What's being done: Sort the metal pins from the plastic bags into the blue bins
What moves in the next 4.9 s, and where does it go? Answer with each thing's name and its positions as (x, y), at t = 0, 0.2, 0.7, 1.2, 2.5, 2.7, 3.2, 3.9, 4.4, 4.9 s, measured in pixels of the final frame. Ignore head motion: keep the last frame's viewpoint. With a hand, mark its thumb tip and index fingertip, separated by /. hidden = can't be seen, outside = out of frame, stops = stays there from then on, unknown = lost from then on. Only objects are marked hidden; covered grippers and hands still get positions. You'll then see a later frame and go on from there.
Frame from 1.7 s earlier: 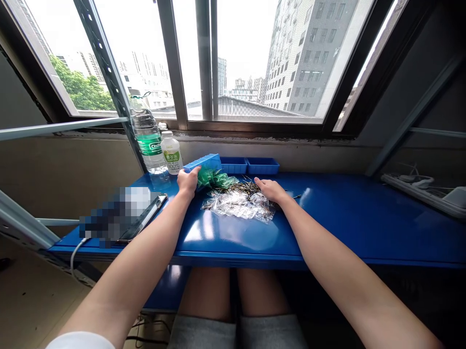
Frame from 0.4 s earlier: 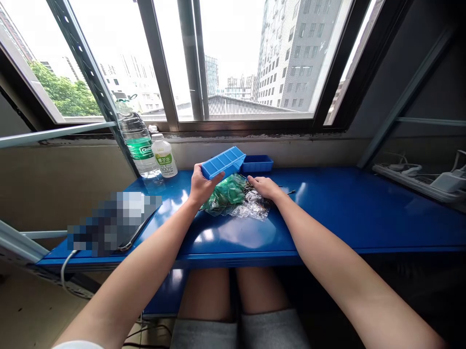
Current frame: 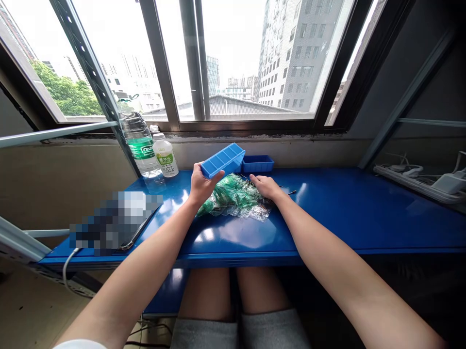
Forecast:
blue plastic bin: (224, 161) (214, 160) (189, 172) (187, 175) (189, 171) (189, 172) (192, 173) (192, 169) stops
left hand: (222, 173)/(208, 165) (214, 168)/(200, 166) (180, 165)/(168, 170) (188, 170)/(170, 171) (189, 180)/(190, 172) (188, 180)/(191, 175) (184, 179)/(188, 173) (191, 179)/(187, 169) (193, 177)/(172, 164) (196, 178)/(177, 161)

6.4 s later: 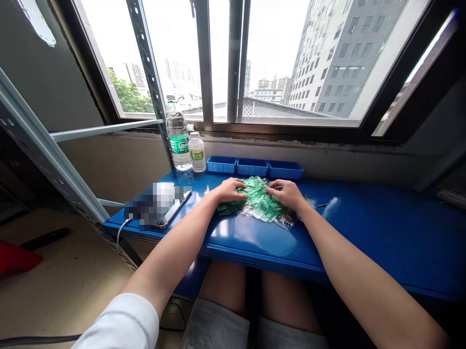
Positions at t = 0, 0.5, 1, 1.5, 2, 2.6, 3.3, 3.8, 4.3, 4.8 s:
small green plastic bag: hidden (271, 181) (263, 178) (211, 142) (222, 152) (220, 160) stops
thin metal pin: hidden hidden hidden hidden hidden hidden hidden hidden (304, 194) (280, 178)
left hand: (248, 198)/(247, 189) (244, 188)/(249, 183) (257, 191)/(263, 187) (230, 165)/(217, 147) (226, 169)/(223, 154) (227, 175)/(222, 161) (229, 184)/(225, 170) (229, 185)/(225, 171) (229, 186)/(225, 171) (235, 180)/(233, 166)
right hand: (267, 189)/(269, 189) (275, 178)/(276, 181) (268, 176)/(270, 178) (267, 180)/(267, 181) (264, 182)/(263, 183) (266, 183)/(265, 185) (298, 189)/(293, 183) (310, 195)/(305, 192) (308, 197)/(306, 196) (282, 181)/(281, 180)

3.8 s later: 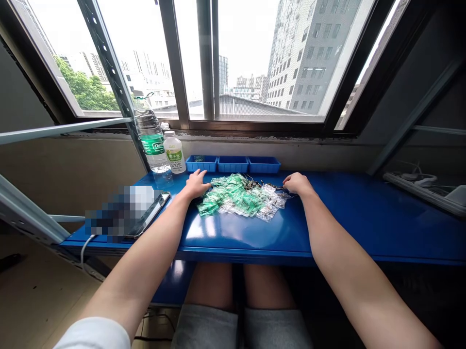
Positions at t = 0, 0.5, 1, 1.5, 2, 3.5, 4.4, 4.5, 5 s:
thin metal pin: hidden (282, 187) (259, 174) (239, 181) (240, 181) hidden hidden hidden hidden
left hand: (211, 185)/(206, 171) (210, 185)/(206, 171) (216, 179)/(214, 165) (238, 183)/(238, 184) (237, 182)/(237, 182) (214, 179)/(215, 177) (229, 179)/(231, 175) (234, 183)/(236, 180) (231, 181)/(231, 182)
right hand: (287, 188)/(282, 185) (285, 190)/(284, 188) (261, 176)/(260, 176) (241, 182)/(240, 182) (242, 182)/(242, 184) (271, 179)/(269, 179) (243, 179)/(241, 179) (236, 182)/(233, 183) (236, 180)/(234, 179)

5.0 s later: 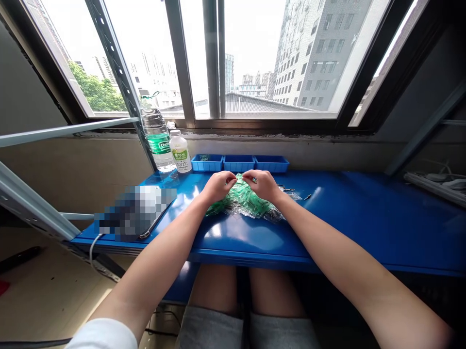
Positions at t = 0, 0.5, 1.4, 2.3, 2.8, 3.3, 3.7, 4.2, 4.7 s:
thin metal pin: (240, 177) (248, 173) (286, 165) (288, 168) hidden hidden hidden hidden hidden
thin metal pin: hidden hidden hidden hidden hidden (255, 175) (257, 171) (274, 160) (275, 161)
left hand: (237, 180)/(237, 181) (236, 179)/(236, 174) (227, 178)/(229, 177) (222, 178)/(223, 176) (222, 171)/(219, 176) (220, 170)/(217, 175) (221, 171)/(219, 176) stops
right hand: (243, 179)/(241, 179) (252, 175)/(250, 176) (287, 167)/(287, 170) (291, 165)/(288, 165) (282, 177)/(280, 177) (259, 176)/(257, 179) (262, 171)/(261, 175) (275, 162)/(275, 167) (276, 162)/(276, 166)

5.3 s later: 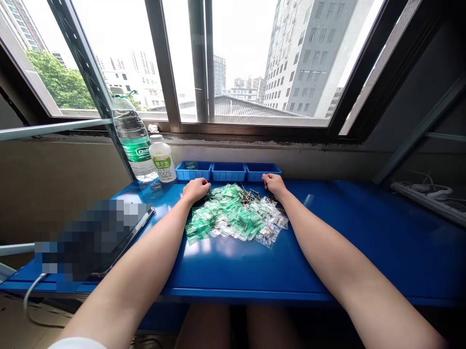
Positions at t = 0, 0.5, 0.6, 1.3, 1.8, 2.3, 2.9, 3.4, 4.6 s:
thin metal pin: hidden hidden hidden hidden (251, 187) (251, 186) (251, 186) (264, 175) hidden
right hand: (262, 175)/(263, 180) (251, 191)/(251, 190) (251, 191)/(251, 191) (255, 182)/(254, 183) (254, 185)/(253, 182) (254, 186)/(252, 183) (258, 185)/(251, 184) (265, 175)/(265, 173) (262, 176)/(262, 177)

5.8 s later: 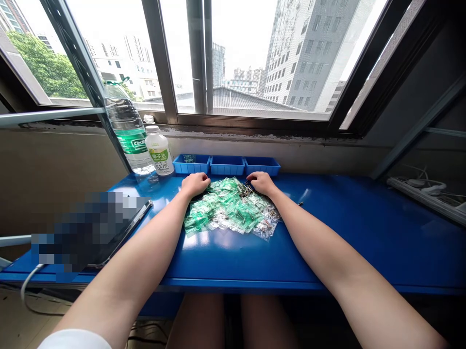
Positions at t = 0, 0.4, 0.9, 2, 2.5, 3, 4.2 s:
thin metal pin: hidden (249, 183) (256, 170) hidden hidden hidden hidden
thin metal pin: hidden hidden hidden hidden hidden (246, 181) (265, 167)
right hand: (253, 181)/(245, 180) (252, 183)/(248, 184) (257, 170)/(257, 171) (251, 176)/(252, 176) (248, 181)/(248, 184) (248, 182)/(247, 184) (266, 161)/(267, 169)

